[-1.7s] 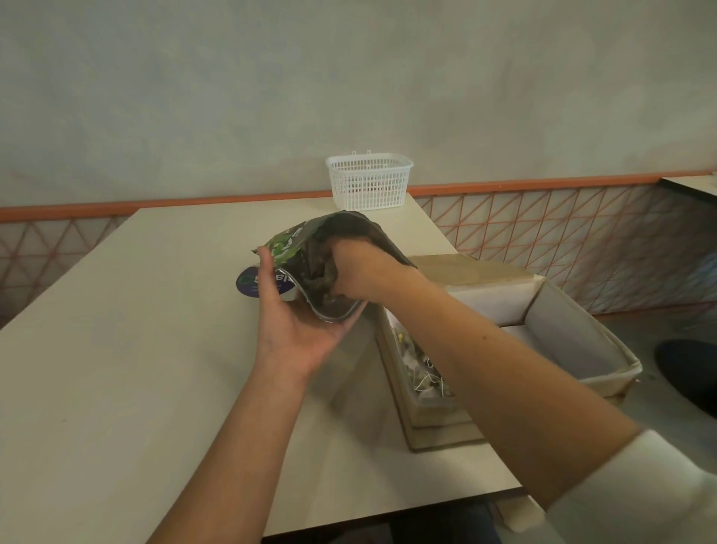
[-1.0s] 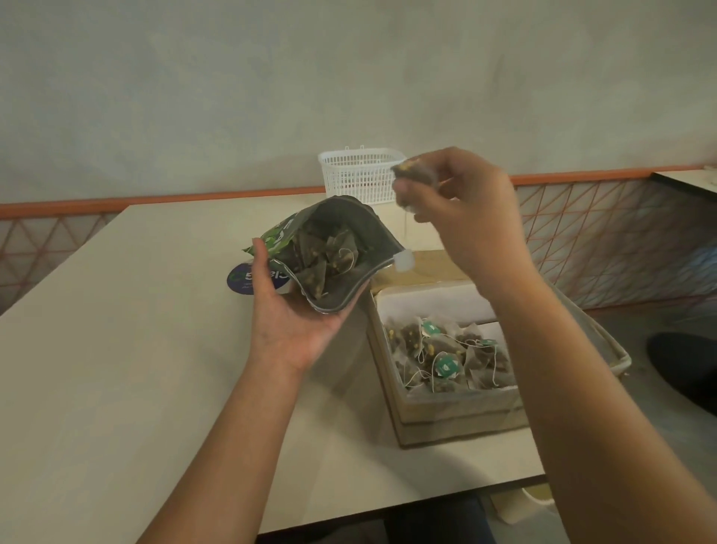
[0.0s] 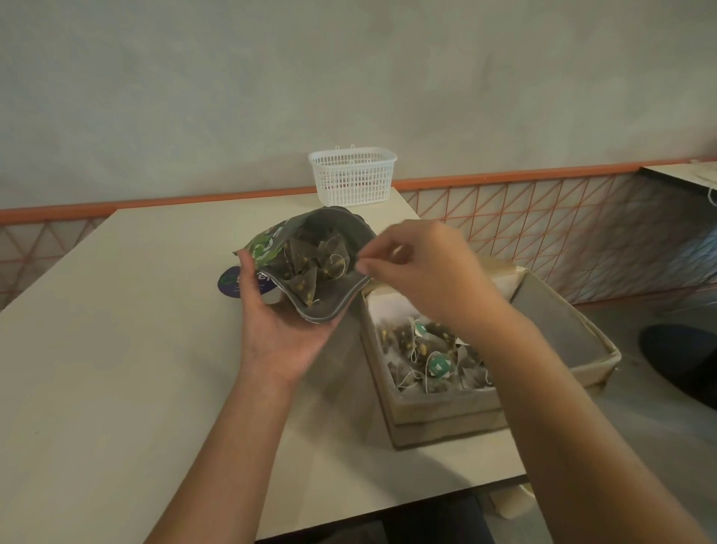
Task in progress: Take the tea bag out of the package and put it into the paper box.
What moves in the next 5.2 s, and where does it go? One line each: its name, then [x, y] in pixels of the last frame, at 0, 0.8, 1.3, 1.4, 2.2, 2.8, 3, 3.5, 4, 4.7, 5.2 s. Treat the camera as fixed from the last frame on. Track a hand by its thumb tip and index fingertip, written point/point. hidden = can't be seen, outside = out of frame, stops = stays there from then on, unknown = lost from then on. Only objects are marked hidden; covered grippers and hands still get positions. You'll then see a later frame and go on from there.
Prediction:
green foil tea pouch: [314, 260] [307, 256] [318, 263] [319, 262] [288, 261] [268, 258] [273, 263] [274, 271] [289, 272] [314, 271] [313, 269]
pyramid tea bag: hidden [325, 297] [414, 270] [416, 299] hidden hidden hidden hidden hidden hidden hidden
pyramid tea bag: hidden hidden hidden hidden hidden [296, 294] [292, 293] [297, 296] [316, 277] [446, 297] hidden
left hand: [252, 248]/[321, 243] [253, 253]/[316, 251] [254, 253]/[313, 248] [255, 252]/[317, 249] [235, 248]/[294, 247] [239, 239]/[285, 229] [240, 241]/[282, 229] [240, 261]/[287, 249] [240, 258]/[294, 250] [264, 259]/[311, 250] [259, 255]/[308, 249]
right hand: [356, 261]/[356, 259] [333, 299]/[324, 297] [407, 270]/[413, 254] [410, 296]/[413, 287] [306, 205]/[296, 195] [271, 190]/[258, 170] [285, 200]/[274, 186] [288, 304]/[299, 276] [327, 257]/[335, 263] [441, 279]/[447, 284] [382, 269]/[398, 280]

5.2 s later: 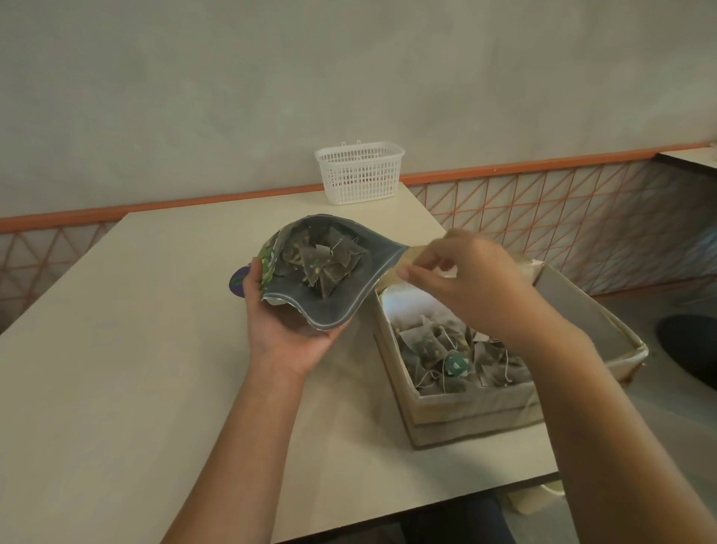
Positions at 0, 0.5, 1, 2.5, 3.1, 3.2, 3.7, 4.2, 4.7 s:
green foil tea pouch: [325, 268] [300, 266] [293, 276] [332, 270] [330, 271] [328, 271] [322, 269] [296, 262] [293, 266]
pyramid tea bag: hidden hidden [314, 299] [428, 314] [416, 336] [418, 329] hidden hidden hidden
left hand: [271, 255]/[319, 247] [255, 255]/[306, 251] [253, 258]/[310, 253] [282, 253]/[328, 245] [279, 253]/[326, 246] [278, 252]/[325, 246] [268, 251]/[319, 248] [244, 248]/[314, 250] [236, 254]/[313, 254]
right hand: [397, 266]/[413, 278] [310, 272]/[304, 253] [305, 302]/[309, 303] [432, 297]/[420, 296] [403, 347]/[410, 344] [398, 348]/[394, 324] [366, 269]/[361, 274] [305, 275]/[273, 245] [304, 284]/[301, 279]

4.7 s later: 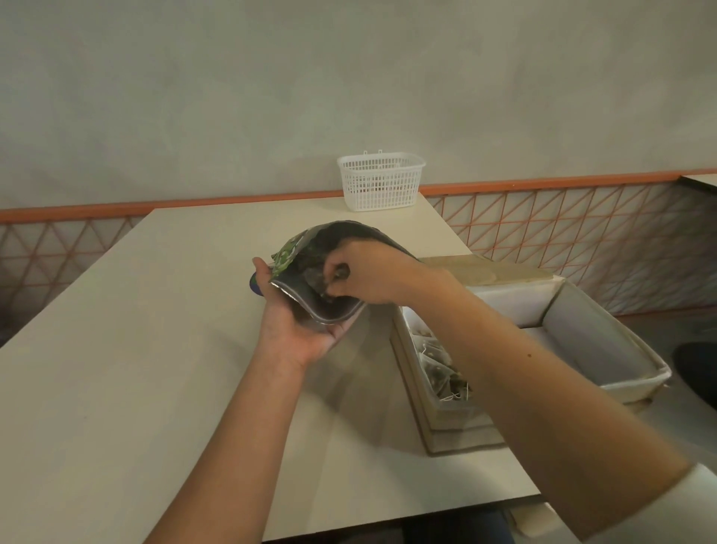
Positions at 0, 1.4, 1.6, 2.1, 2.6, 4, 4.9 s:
green foil tea pouch: [318, 268] [349, 260] [350, 259] [350, 257] [339, 260] [348, 257] [355, 256]
pyramid tea bag: [327, 280] [494, 298] [497, 321] [494, 324] hidden hidden hidden
pyramid tea bag: hidden hidden hidden hidden hidden [486, 246] [521, 326]
left hand: [265, 253]/[338, 257] [278, 255]/[347, 250] [280, 254]/[347, 253] [280, 251]/[347, 247] [277, 256]/[348, 251] [283, 251]/[350, 247] [291, 249]/[357, 245]
right hand: [328, 286]/[324, 280] [506, 298]/[508, 291] [506, 319]/[504, 312] [488, 297]/[484, 297] [351, 268]/[339, 260] [498, 248]/[509, 243] [507, 335]/[490, 317]

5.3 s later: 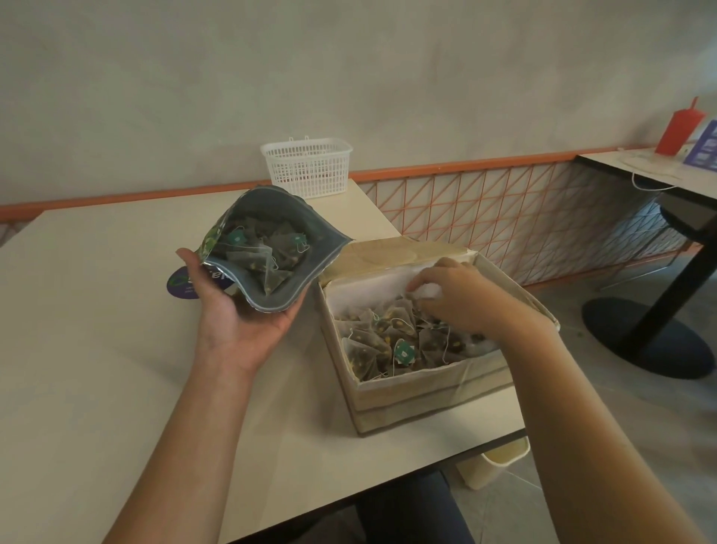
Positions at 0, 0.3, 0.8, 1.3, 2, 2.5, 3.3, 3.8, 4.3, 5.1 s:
green foil tea pouch: [268, 246] [266, 247] [246, 244] [247, 246] [257, 247] [271, 244] [276, 245] [261, 251] [218, 246] [245, 251]
pyramid tea bag: hidden hidden hidden hidden [282, 244] [422, 234] [445, 338] hidden hidden hidden
left hand: [192, 243]/[270, 235] [187, 244]/[273, 233] [181, 245]/[264, 245] [181, 247]/[272, 245] [189, 243]/[270, 243] [198, 240]/[270, 236] [200, 241]/[283, 234] [182, 244]/[269, 237] [183, 229]/[238, 221] [201, 232]/[245, 218]
right hand: [417, 298]/[403, 287] [403, 300]/[395, 299] [258, 261]/[238, 248] [259, 277]/[254, 270] [299, 253]/[296, 244] [420, 231]/[430, 221] [437, 338]/[424, 335] [284, 226]/[287, 185] [234, 162]/[213, 129] [256, 192]/[240, 169]

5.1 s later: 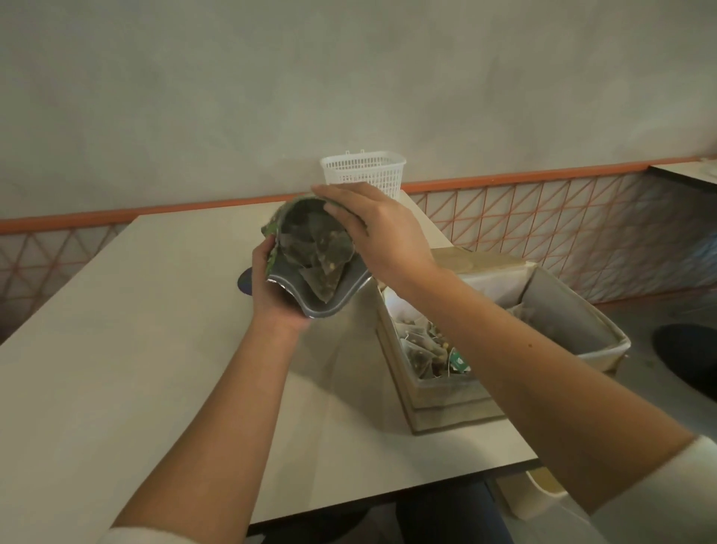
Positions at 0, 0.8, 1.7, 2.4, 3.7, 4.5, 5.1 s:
green foil tea pouch: [316, 254] [313, 269] [315, 269] [335, 265] [338, 267] stops
pyramid tea bag: [324, 282] [321, 296] [330, 297] [456, 220] hidden hidden hidden
pyramid tea bag: hidden hidden hidden [349, 251] [374, 255] [462, 313] [438, 332]
left hand: [278, 236]/[315, 224] [282, 255]/[320, 244] [274, 260]/[328, 252] [281, 251]/[342, 247] [287, 252]/[347, 246] stops
right hand: [332, 201]/[319, 180] [345, 264]/[338, 256] [334, 281]/[339, 274] [467, 206]/[474, 200] [415, 258]/[423, 275] [460, 255]/[457, 266] [437, 323]/[434, 304]

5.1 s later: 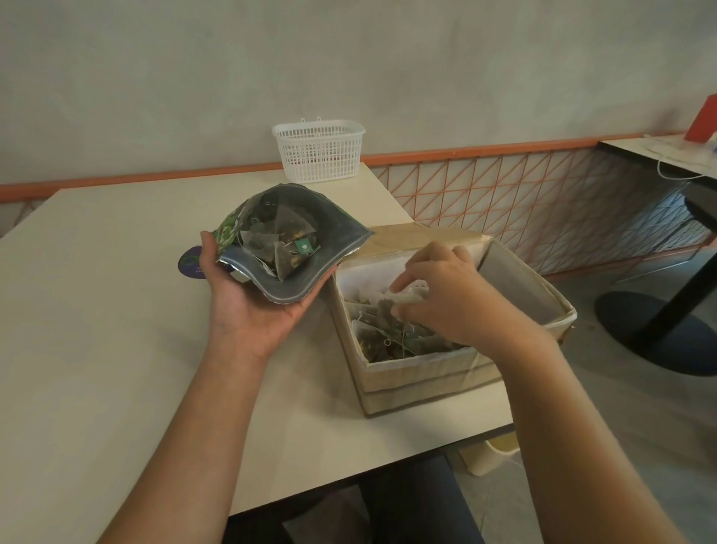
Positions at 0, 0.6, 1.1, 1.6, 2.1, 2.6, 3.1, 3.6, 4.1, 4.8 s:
green foil tea pouch: [287, 241] [287, 240] [287, 240] [285, 240] [264, 239] [269, 241] [283, 236] stops
pyramid tea bag: [392, 311] [385, 320] [390, 311] [377, 314] [374, 313] [371, 311] [368, 310] hidden hidden hidden
pyramid tea bag: hidden hidden hidden hidden [264, 246] [266, 254] [357, 177] [393, 259] [395, 296] [365, 294]
left hand: [224, 226]/[296, 220] [224, 225]/[297, 219] [223, 224]/[296, 218] [219, 224]/[290, 217] [196, 229]/[282, 224] [197, 230]/[284, 225] [202, 225]/[289, 223] stops
right hand: [390, 302]/[387, 282] [383, 332]/[381, 311] [421, 289]/[405, 282] [369, 302]/[377, 301] [281, 248]/[255, 224] [295, 246]/[292, 263] [379, 164]/[361, 161] [413, 244]/[393, 242] [388, 293]/[394, 282] [361, 283]/[354, 279]

